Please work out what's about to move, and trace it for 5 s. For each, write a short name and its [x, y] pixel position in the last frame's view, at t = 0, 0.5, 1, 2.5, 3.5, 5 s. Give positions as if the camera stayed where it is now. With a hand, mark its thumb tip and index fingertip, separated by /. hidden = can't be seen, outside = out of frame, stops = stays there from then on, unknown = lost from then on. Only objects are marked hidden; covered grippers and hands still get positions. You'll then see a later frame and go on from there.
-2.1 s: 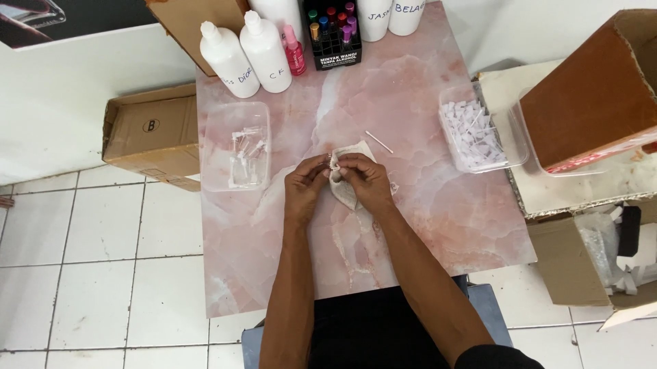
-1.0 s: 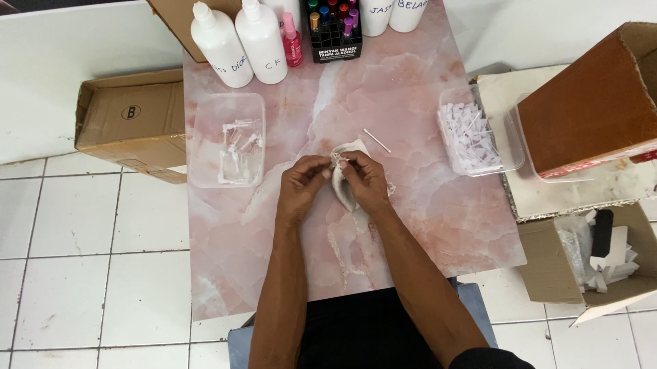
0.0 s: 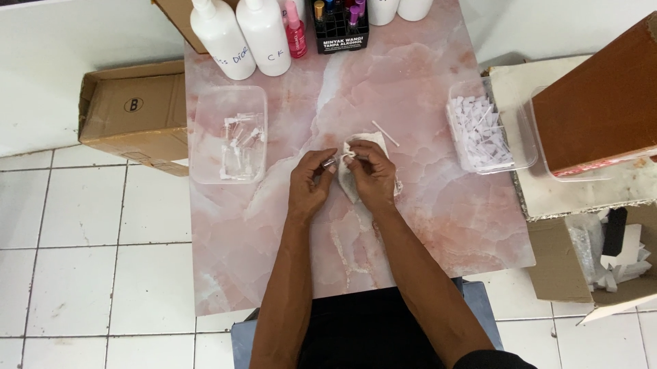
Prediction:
left hand: [332, 167]/[335, 149] [337, 160]/[338, 158] [338, 170]/[336, 159] [337, 173]/[337, 156] [331, 169]/[334, 152] [337, 175]/[339, 164]

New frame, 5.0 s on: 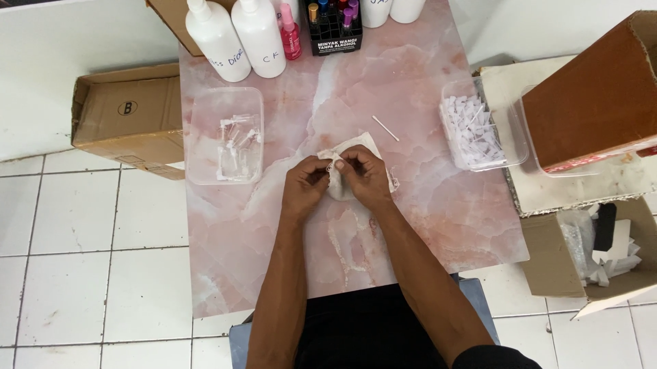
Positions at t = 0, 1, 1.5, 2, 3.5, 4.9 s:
off-white cloth: [349, 164] [347, 159] [351, 155] [350, 155] [336, 165] [339, 171]
left hand: [333, 175]/[335, 163] [320, 161]/[331, 165] [329, 168]/[326, 148] [323, 164]/[324, 152] [320, 163]/[324, 160] [322, 164]/[326, 157]

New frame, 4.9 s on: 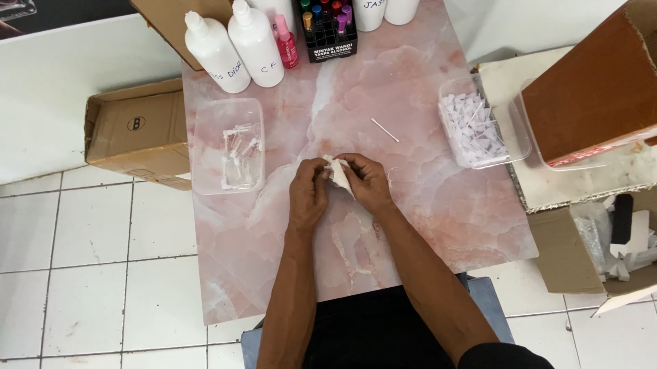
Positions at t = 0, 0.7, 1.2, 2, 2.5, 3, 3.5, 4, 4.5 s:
off-white cloth: [341, 175] [337, 183] [336, 174] [342, 182] [346, 190] stops
white cotton swab: [385, 130] [385, 130] [385, 130] [385, 130] [384, 128] [368, 169] [360, 175] [341, 173] [340, 175]
left hand: [323, 170]/[326, 163] [325, 168]/[323, 179] [318, 167]/[324, 161] [332, 172]/[333, 163] [344, 178]/[341, 165] [337, 178]/[342, 159] [338, 180]/[348, 166] [333, 176]/[330, 167] [330, 183]/[326, 170]
right hand: [341, 166]/[334, 157] [328, 182]/[325, 167] [334, 174]/[328, 173] [343, 187]/[338, 188] [396, 136]/[396, 135] [381, 170]/[378, 169] [370, 170]/[369, 173] [352, 173]/[345, 170] [349, 174]/[346, 176]

